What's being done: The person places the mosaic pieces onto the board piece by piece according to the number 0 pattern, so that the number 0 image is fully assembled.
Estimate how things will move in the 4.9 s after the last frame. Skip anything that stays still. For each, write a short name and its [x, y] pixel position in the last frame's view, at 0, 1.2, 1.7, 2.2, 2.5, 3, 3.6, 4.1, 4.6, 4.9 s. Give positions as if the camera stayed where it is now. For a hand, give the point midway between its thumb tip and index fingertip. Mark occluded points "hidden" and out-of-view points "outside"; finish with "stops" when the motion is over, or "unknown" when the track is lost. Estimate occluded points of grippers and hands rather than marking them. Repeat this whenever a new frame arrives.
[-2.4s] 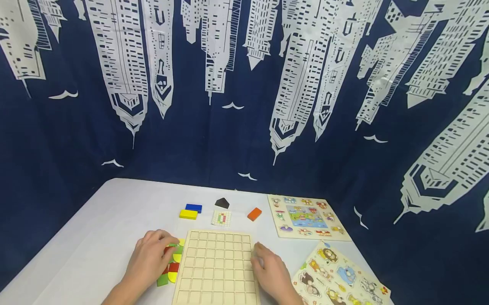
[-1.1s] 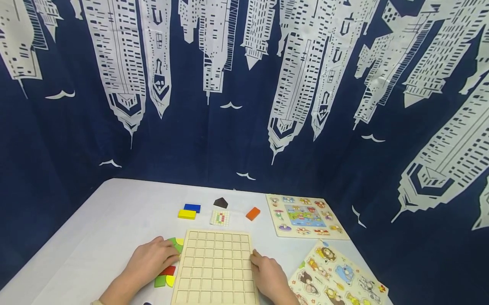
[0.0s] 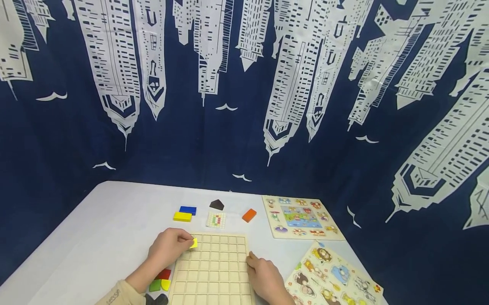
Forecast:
yellow quarter-circle tile: [194, 243] [207, 247] stops
red square tile: hidden [161, 253] [161, 253] [163, 253] [163, 253] [162, 253] [172, 245] [207, 243] [216, 246] [216, 247]
left hand: [198, 242] [212, 245] [168, 238] [167, 254] [168, 255] [167, 254] [176, 243] [210, 241] [219, 242] [220, 244]

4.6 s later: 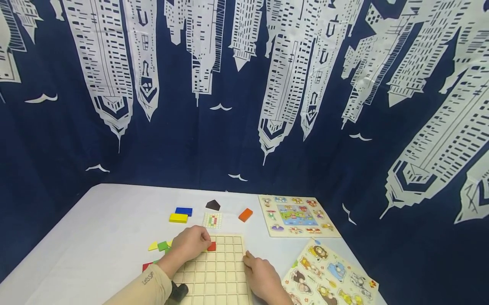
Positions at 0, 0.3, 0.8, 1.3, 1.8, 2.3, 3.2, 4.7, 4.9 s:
yellow quarter-circle tile: [153, 247] [153, 247] [153, 247] [153, 247] [151, 248] [149, 248] [203, 240] [220, 248] [220, 248]
left hand: [215, 243] [216, 244] [189, 231] [157, 242] [160, 249] [155, 246] [209, 240] [222, 239] [197, 230]

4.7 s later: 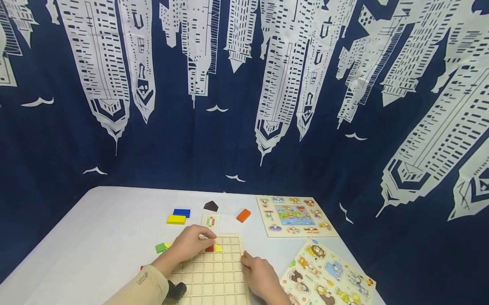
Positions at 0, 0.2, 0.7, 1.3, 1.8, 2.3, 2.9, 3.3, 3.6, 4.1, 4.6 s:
green square tile: hidden hidden [161, 247] [160, 245] [193, 255] [200, 258] stops
green square tile: [167, 254] [167, 254] [167, 254] [167, 254] [167, 254] [167, 254] [167, 254] [167, 254] [167, 254] [169, 252] [197, 271]
left hand: [220, 240] [195, 231] [165, 248] [164, 246] [198, 255] [204, 263] [185, 244] [167, 246] [171, 255] [174, 254] [202, 273]

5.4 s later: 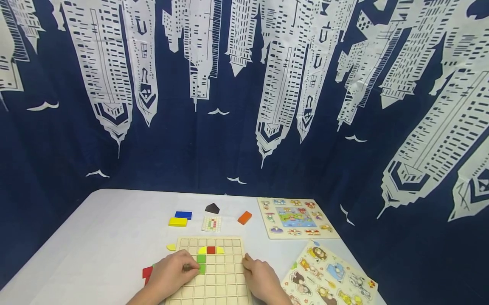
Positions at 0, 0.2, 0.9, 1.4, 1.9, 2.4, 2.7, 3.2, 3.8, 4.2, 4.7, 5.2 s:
green square tile: [158, 269] [158, 269] [158, 269] [160, 267] [162, 265] [191, 269] [201, 275] [201, 278] stops
left hand: [206, 272] [206, 271] [158, 254] [164, 267] [169, 267] [195, 266] [208, 273] [208, 276] [207, 281] [175, 248] [174, 255] [173, 255]

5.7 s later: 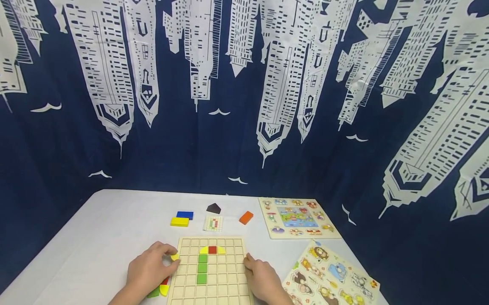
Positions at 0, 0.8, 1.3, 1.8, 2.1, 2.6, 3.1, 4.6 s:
yellow quarter-circle tile: [175, 257] [200, 290] stops
green square tile: [154, 293] [154, 293] [154, 293] [154, 293] [154, 293] [155, 290] [152, 288] [209, 287]
left hand: [184, 260] [207, 295] [208, 294] [202, 285] [166, 265] [160, 293] [159, 291] [216, 284]

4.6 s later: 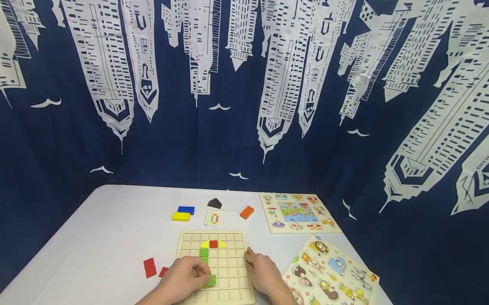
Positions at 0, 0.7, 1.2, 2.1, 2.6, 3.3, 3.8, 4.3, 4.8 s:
red square tile: [149, 263] [149, 263] [149, 263] [150, 264] [149, 262] [163, 250] [215, 250] [224, 252] [222, 252]
left hand: [217, 278] [220, 281] [220, 280] [155, 265] [155, 264] [168, 249] [220, 246] [228, 248] [226, 248]

